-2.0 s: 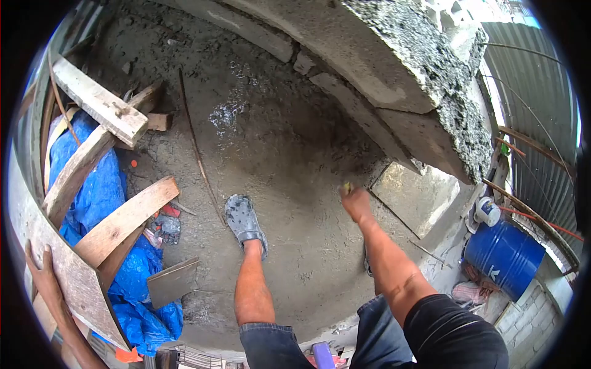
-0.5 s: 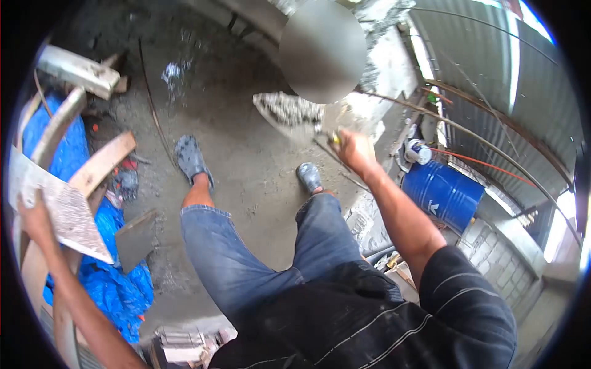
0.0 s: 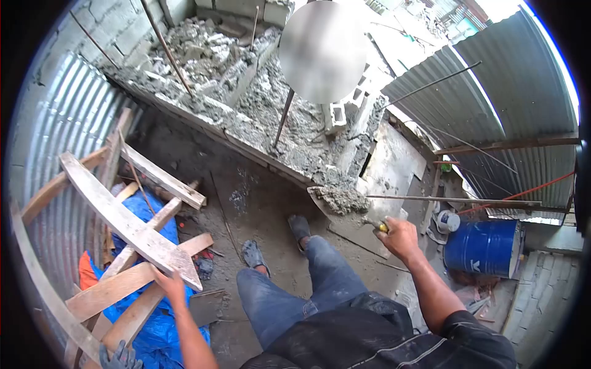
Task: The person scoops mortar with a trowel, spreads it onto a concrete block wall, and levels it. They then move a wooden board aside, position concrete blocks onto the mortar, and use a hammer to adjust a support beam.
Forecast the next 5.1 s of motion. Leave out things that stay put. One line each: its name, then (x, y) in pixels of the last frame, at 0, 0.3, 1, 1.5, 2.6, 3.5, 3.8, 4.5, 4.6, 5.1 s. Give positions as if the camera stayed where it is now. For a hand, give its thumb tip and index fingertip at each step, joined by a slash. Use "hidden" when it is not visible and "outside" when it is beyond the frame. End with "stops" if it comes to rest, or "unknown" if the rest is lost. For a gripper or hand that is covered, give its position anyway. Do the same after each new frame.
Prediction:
pointed trowel with yellow and black handle: (349, 207) (355, 120) (428, 280) (406, 321) (458, 272) (498, 206) (511, 179) (504, 142) (497, 138) (475, 138)
left hand: (175, 270)/(152, 264) (256, 335)/(237, 333) (231, 300)/(225, 291) (303, 359)/(305, 351) (433, 306)/(428, 302) (436, 290)/(429, 288) (430, 275)/(423, 274) (429, 218)/(420, 218) (441, 194)/(431, 192) (464, 75)/(456, 68)
right hand: (378, 233)/(387, 229) (372, 141)/(377, 149) (430, 308)/(431, 301) (409, 346)/(410, 337) (459, 294)/(458, 290) (498, 218)/(497, 216) (511, 195)/(511, 194) (505, 157)/(506, 154) (500, 153)/(501, 151) (481, 150)/(480, 152)

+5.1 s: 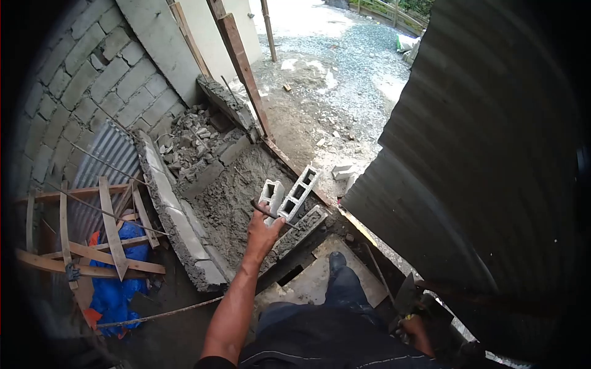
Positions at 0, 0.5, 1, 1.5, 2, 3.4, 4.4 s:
pointed trowel with yellow and black handle: (404, 300) (408, 268) (381, 181) (343, 103) (344, 85) (351, 72) (363, 69)
left hand: (279, 219)/(266, 207) (274, 207)/(272, 208) (268, 202)/(266, 200) (270, 195)/(267, 187) (275, 205)/(274, 197) outside outside/(202, 0)
right hand: (398, 323)/(403, 323) (415, 291)/(424, 285) (401, 207)/(408, 202) (364, 124)/(361, 123) (368, 106)/(361, 106) (354, 83)/(353, 86) (358, 73)/(362, 78)

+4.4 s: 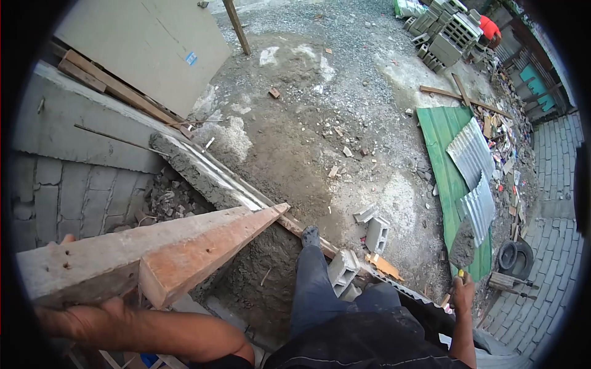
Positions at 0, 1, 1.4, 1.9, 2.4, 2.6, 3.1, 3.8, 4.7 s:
pointed trowel with yellow and black handle: (463, 251) (404, 172) (320, 119) (271, 141) (281, 173) (301, 195) (298, 244) (263, 255) (245, 258)
right hand: (457, 278)/(456, 276) (413, 187)/(414, 181) (339, 124)/(343, 122) (282, 130)/(283, 125) (282, 153)/(278, 150) (295, 176)/(289, 176) (304, 235)/(298, 232) (274, 249)/(271, 245) (250, 254)/(252, 251)

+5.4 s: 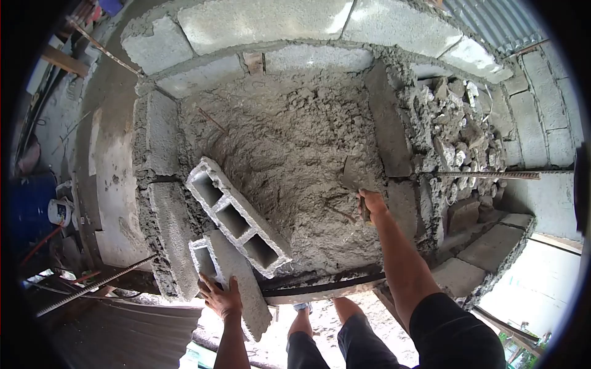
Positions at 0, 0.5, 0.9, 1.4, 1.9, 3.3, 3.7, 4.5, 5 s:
pointed trowel with yellow and black handle: (357, 180) (369, 162) (435, 134) (369, 166) (360, 160) (292, 136) (340, 122) (262, 114) (242, 105)
right hand: (361, 190)/(356, 196) (367, 181)/(366, 186) (455, 146)/(441, 143) (374, 196)/(372, 199) (360, 185)/(361, 174) (316, 161)/(318, 158) (350, 139)/(353, 134) (270, 132)/(272, 128) (252, 123)/(257, 124)

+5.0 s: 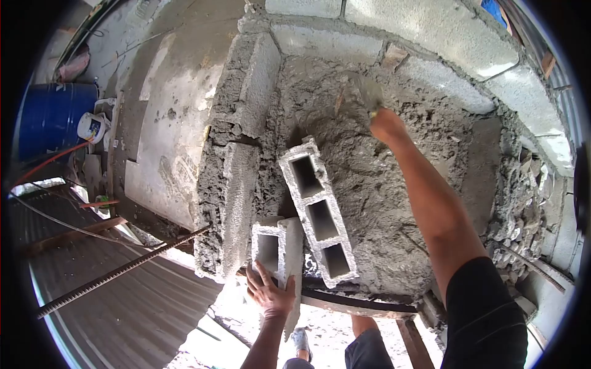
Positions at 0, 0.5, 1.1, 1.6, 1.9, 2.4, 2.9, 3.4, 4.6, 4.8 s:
pointed trowel with yellow and black handle: (370, 97) (353, 107) (462, 191) (426, 258) (433, 280) (389, 325) (391, 317) (420, 318) (421, 340) (407, 347)
claw hammer: hidden hidden hidden hidden hidden hidden hidden (374, 307) (368, 307) (367, 330)
left hand: (292, 279)/(254, 262) (291, 280)/(254, 263) (289, 278)/(256, 262) (292, 278)/(259, 262) (293, 280)/(258, 264) (310, 294)/(285, 281) (322, 285)/(321, 284) (350, 324)/(349, 315) (351, 334)/(347, 327) (355, 351)/(351, 343)
right hand: (375, 123)/(377, 125) (376, 138)/(375, 132) (462, 220)/(465, 221) (417, 283)/(422, 280) (418, 302)/(423, 302) (390, 345)/(385, 349) (403, 326)/(396, 331) (411, 341)/(407, 343) (404, 368)/(405, 364) (399, 367)/(399, 356)

